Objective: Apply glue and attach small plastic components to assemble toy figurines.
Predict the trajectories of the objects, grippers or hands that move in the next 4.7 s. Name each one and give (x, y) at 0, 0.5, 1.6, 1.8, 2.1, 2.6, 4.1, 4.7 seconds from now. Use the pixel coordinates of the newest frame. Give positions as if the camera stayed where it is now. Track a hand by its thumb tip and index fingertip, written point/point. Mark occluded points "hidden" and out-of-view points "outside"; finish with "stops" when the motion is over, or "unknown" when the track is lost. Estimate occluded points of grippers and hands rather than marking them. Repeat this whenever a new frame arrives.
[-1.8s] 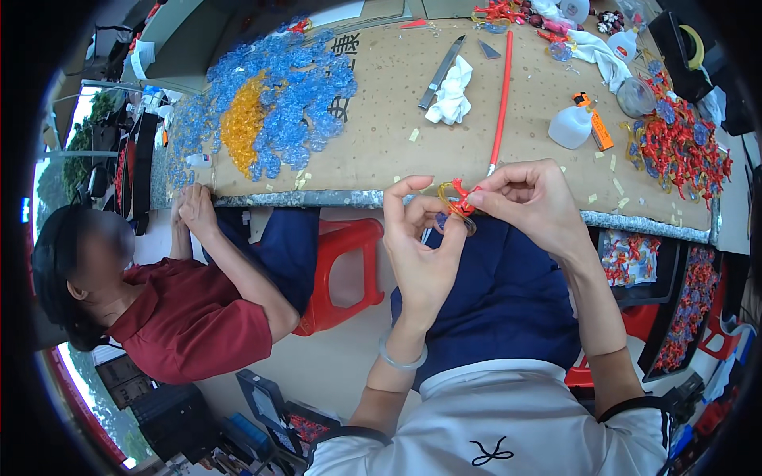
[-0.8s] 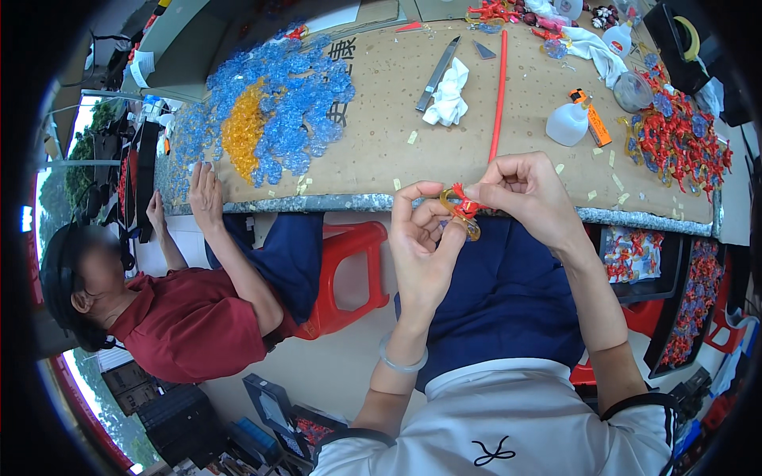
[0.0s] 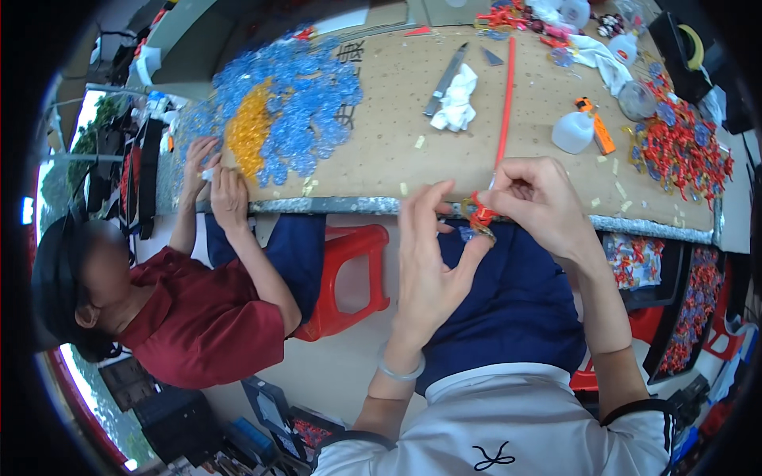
red toy figurine with yellow and blue parts: (480, 219) (461, 210) (473, 204) (476, 214) (478, 230) (481, 249) (483, 258) (487, 241)
left hand: (479, 235)/(447, 185) (491, 250)/(438, 171) (500, 249)/(454, 177) (468, 229)/(460, 189) (457, 233)/(461, 218) (466, 238)/(463, 233) (469, 241)/(484, 237) (478, 228)/(483, 214)
right hand: (484, 199)/(498, 209) (483, 169)/(486, 188) (496, 213)/(491, 210) (498, 221)/(494, 216) (496, 233)/(493, 227) (497, 244)/(490, 249) (508, 268)/(504, 259) (509, 254)/(513, 245)

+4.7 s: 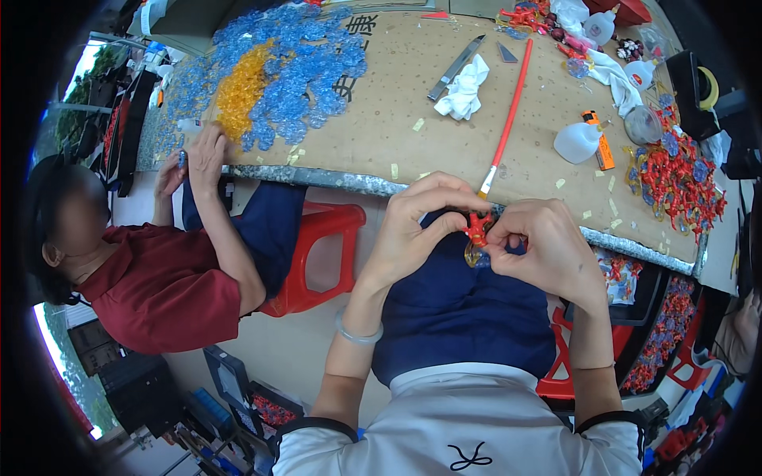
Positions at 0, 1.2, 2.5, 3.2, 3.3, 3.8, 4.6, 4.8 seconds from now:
red toy figurine with yellow and blue parts: (477, 236) (467, 219) (474, 239) hidden hidden hidden hidden hidden
left hand: (471, 221)/(478, 207) (443, 208)/(453, 202) (459, 226)/(465, 220) (515, 264)/(528, 229) (503, 257)/(514, 222) (440, 200)/(447, 172) outside outside
right hand: (498, 252)/(503, 244) (492, 204)/(491, 200) (504, 249)/(507, 239) (582, 290)/(588, 293) (561, 280)/(568, 279) (475, 251)/(486, 242) (460, 260)/(459, 250) (479, 255)/(479, 247)

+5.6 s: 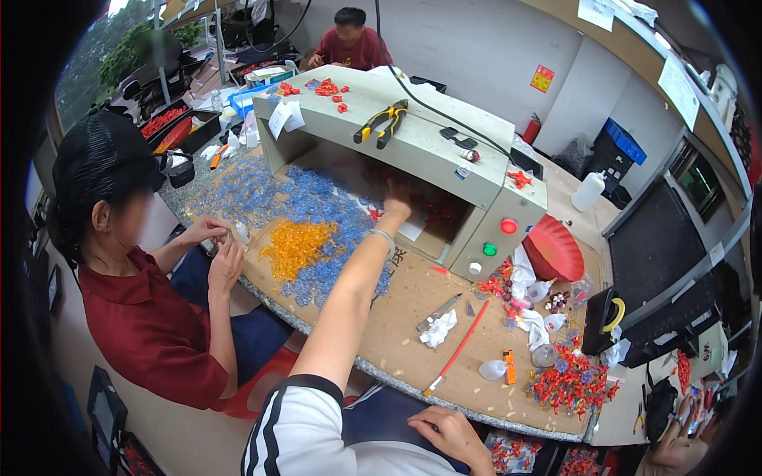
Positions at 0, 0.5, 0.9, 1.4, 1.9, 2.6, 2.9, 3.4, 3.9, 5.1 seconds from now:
red toy figurine with yellow and blue parts: hidden (419, 223) (412, 376) (414, 381) (419, 384) (414, 368) (413, 365) (400, 365) (437, 376) (422, 383)
left hand: (414, 196)/(409, 186) (411, 220)/(418, 217) (407, 378)/(408, 368) (411, 387)/(408, 363) (415, 392)/(411, 363) (416, 379)/(411, 361) (414, 373)/(410, 360) (405, 377)/(402, 361) (437, 389)/(427, 363) (428, 388)/(429, 377)
right hand: (415, 425)/(415, 421) (436, 415)/(433, 411) (429, 362)/(424, 357) (417, 367)/(414, 375) (423, 369)/(420, 380) (421, 374)/(423, 368) (422, 370)/(424, 361) (417, 374)/(418, 364) (455, 374)/(457, 373) (444, 372)/(439, 372)

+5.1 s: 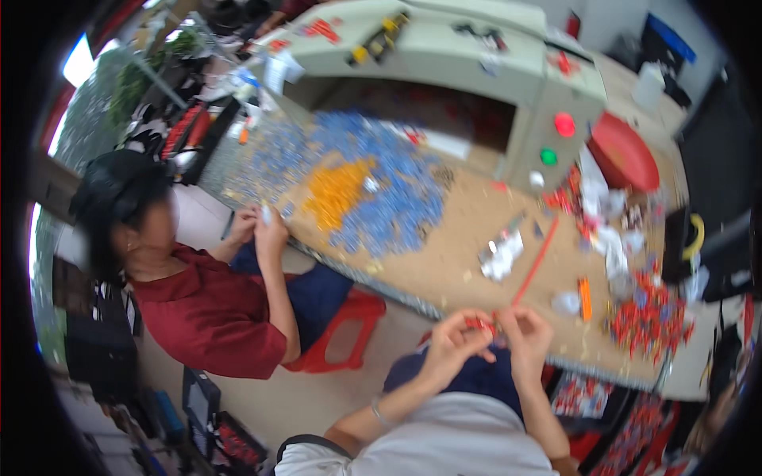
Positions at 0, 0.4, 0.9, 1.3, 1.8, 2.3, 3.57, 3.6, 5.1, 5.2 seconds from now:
red toy figurine with yellow and blue parts: (481, 326) (482, 324) (470, 313) (480, 317) (478, 315) (473, 316) (479, 321) stops
translucent glue bottle with yellow nozzle: (567, 303) (567, 303) (567, 303) (567, 313) (537, 345) (531, 349) (520, 353) stops
left hand: (488, 333)/(489, 318) (485, 327)/(488, 314) (469, 313)/(472, 299) (481, 318)/(484, 305) (474, 313)/(479, 300) (469, 316)/(472, 299) (479, 323)/(482, 305) stops
right hand: (504, 312)/(500, 312) (517, 325)/(518, 316) (568, 311)/(602, 299) (557, 311)/(569, 299) (523, 352)/(546, 329) (515, 359)/(541, 339) (508, 360)/(530, 336) stops

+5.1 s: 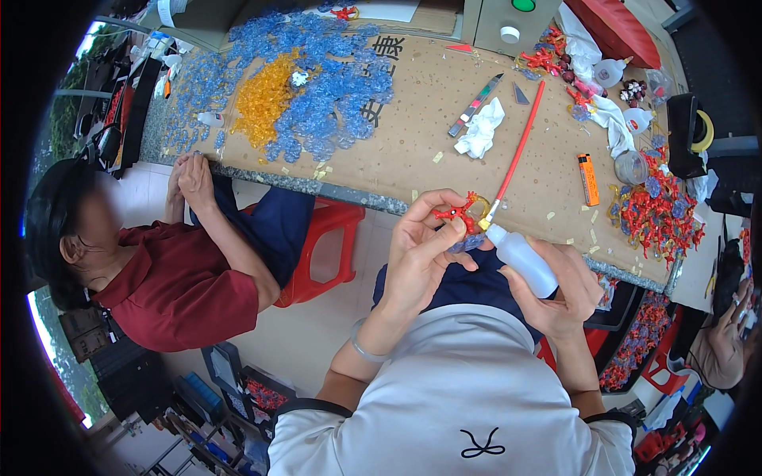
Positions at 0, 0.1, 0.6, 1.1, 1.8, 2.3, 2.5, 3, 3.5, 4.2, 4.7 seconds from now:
red toy figurine with yellow and blue parts: (463, 218) (461, 216) (461, 217) (461, 216) (466, 216) (483, 226) (495, 233) (484, 238) (489, 252) (480, 232) (477, 228)
translucent glue bottle with yellow nozzle: (523, 262) (522, 262) (523, 262) (521, 262) (571, 192) (563, 188) stops
left hand: (457, 220)/(461, 196) (455, 219)/(460, 196) (455, 218)/(460, 196) (455, 217)/(459, 195) (475, 225)/(436, 181) (491, 237)/(464, 196) (492, 240)/(481, 215) (480, 233)/(474, 225) (476, 234)/(478, 240) (475, 224)/(470, 215) (477, 221)/(473, 212)
right hand: (507, 270)/(533, 239) (507, 271)/(534, 240) (507, 270)/(535, 239) (506, 269)/(532, 240) (565, 203)/(578, 177) (550, 241)/(573, 223) (514, 247)/(529, 233) (503, 248)/(514, 240) (493, 273)/(510, 260) (500, 234)/(503, 226) (497, 229)/(498, 220)

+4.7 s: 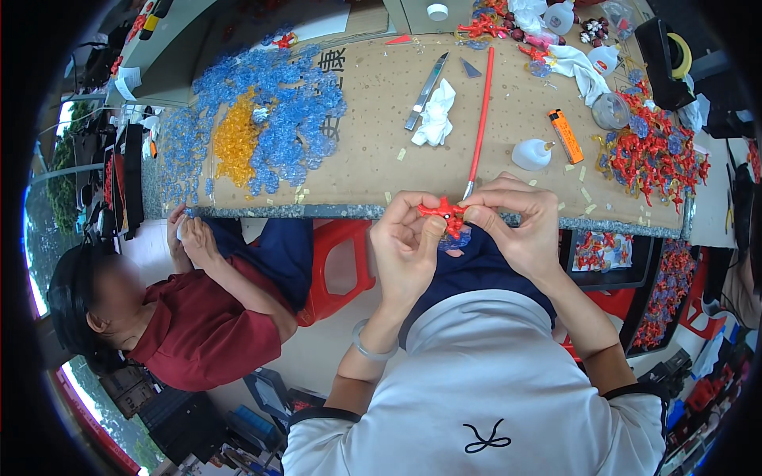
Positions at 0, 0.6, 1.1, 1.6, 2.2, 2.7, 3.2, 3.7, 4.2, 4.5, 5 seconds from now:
red toy figurine with yellow and blue parts: (446, 217) (429, 215) (420, 216) (421, 214) (409, 206) (401, 205) (424, 213) (414, 216) (413, 207) (409, 202) (415, 214)
crumpled white tissue: (435, 117) (435, 117) (435, 117) (435, 117) (435, 117) (421, 156) (433, 203) (438, 130) (444, 126) (435, 127) (435, 127)
left hand: (444, 210)/(439, 202) (423, 207)/(422, 201) (407, 204)/(416, 200) (412, 206)/(417, 197) (414, 212)/(399, 196) (395, 211)/(400, 204) (430, 223)/(422, 218) (410, 224)/(409, 218) (401, 213)/(407, 208) (405, 210)/(404, 201) (417, 223)/(407, 220)
right hand: (467, 213)/(467, 204) (444, 204)/(444, 198) (432, 199)/(432, 193) (435, 200)/(434, 192) (452, 175)/(446, 153) (437, 172)/(436, 161) (447, 211)/(430, 189) (463, 137)/(446, 118) (457, 147)/(446, 141) (440, 187)/(442, 176) (440, 216)/(437, 205)

